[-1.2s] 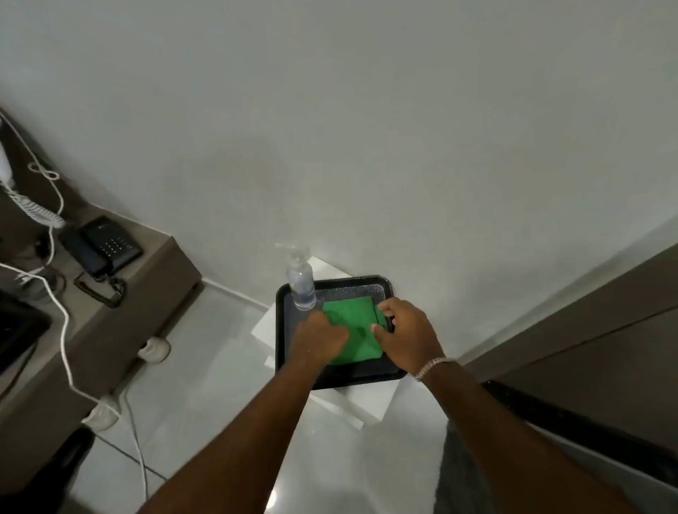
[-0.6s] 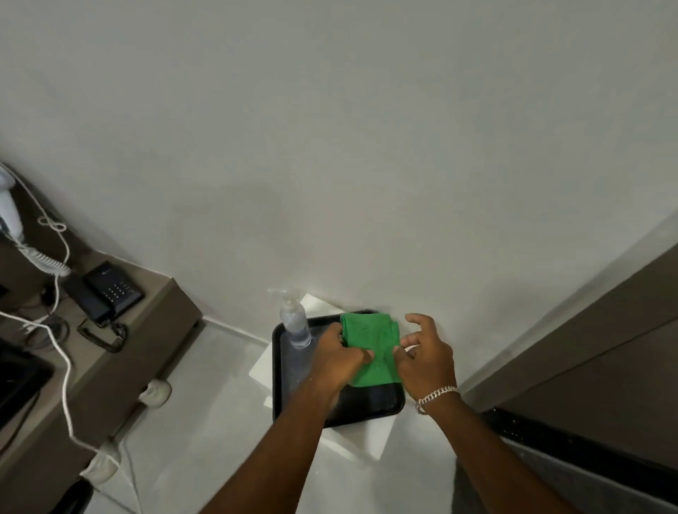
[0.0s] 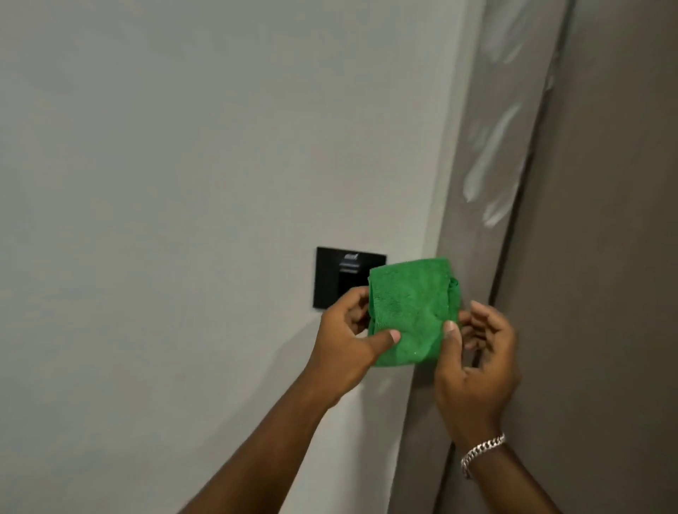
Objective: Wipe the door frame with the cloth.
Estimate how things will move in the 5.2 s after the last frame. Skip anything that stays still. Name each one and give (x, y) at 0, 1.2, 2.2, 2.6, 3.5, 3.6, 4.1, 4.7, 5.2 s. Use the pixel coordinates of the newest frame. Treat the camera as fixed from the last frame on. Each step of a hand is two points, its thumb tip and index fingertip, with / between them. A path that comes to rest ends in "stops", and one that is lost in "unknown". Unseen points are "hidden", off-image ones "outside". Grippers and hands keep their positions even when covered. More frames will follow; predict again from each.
folded green cloth: (413, 312) (486, 168) (495, 115) (498, 99) (519, 7) (510, 48) (507, 62) (497, 126) (519, 15)
left hand: (396, 334)/(389, 293) (400, 142)/(381, 71) (413, 101)/(382, 23) (413, 102)/(384, 21) (413, 84)/(383, 4) (413, 84)/(382, 3) (413, 85)/(384, 3) (407, 76)/outside (401, 74)/(382, 1)
right hand: (453, 324)/(475, 300) (449, 167)/(514, 119) (456, 127)/(529, 56) (462, 102)/(538, 27) (477, 16)/outside (470, 58)/outside (469, 59)/outside (454, 132)/(519, 53) (472, 29)/outside

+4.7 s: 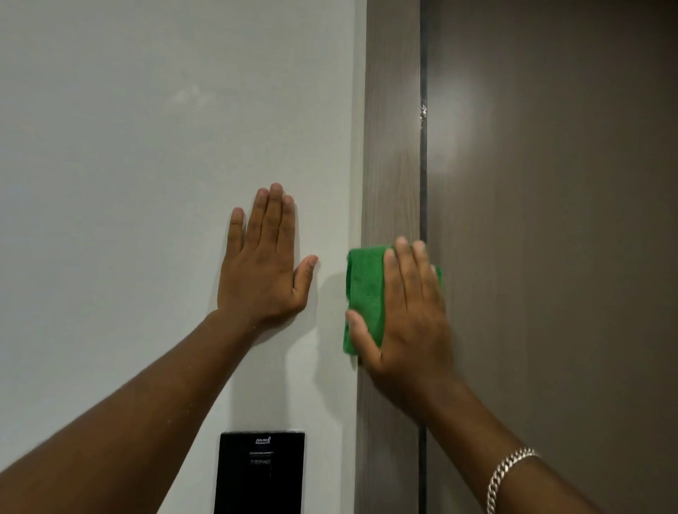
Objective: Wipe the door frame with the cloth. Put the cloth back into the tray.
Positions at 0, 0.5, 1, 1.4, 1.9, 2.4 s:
folded green cloth: (388, 301) (388, 221) (391, 368) (400, 415) outside outside
left hand: (308, 257)/(283, 198) (303, 255)/(281, 202) (350, 368)/(336, 309) (375, 440)/(368, 401) outside outside
right hand: (353, 306)/(394, 246) (355, 229)/(399, 178) (358, 392)/(395, 318) (396, 456)/(411, 356) outside outside

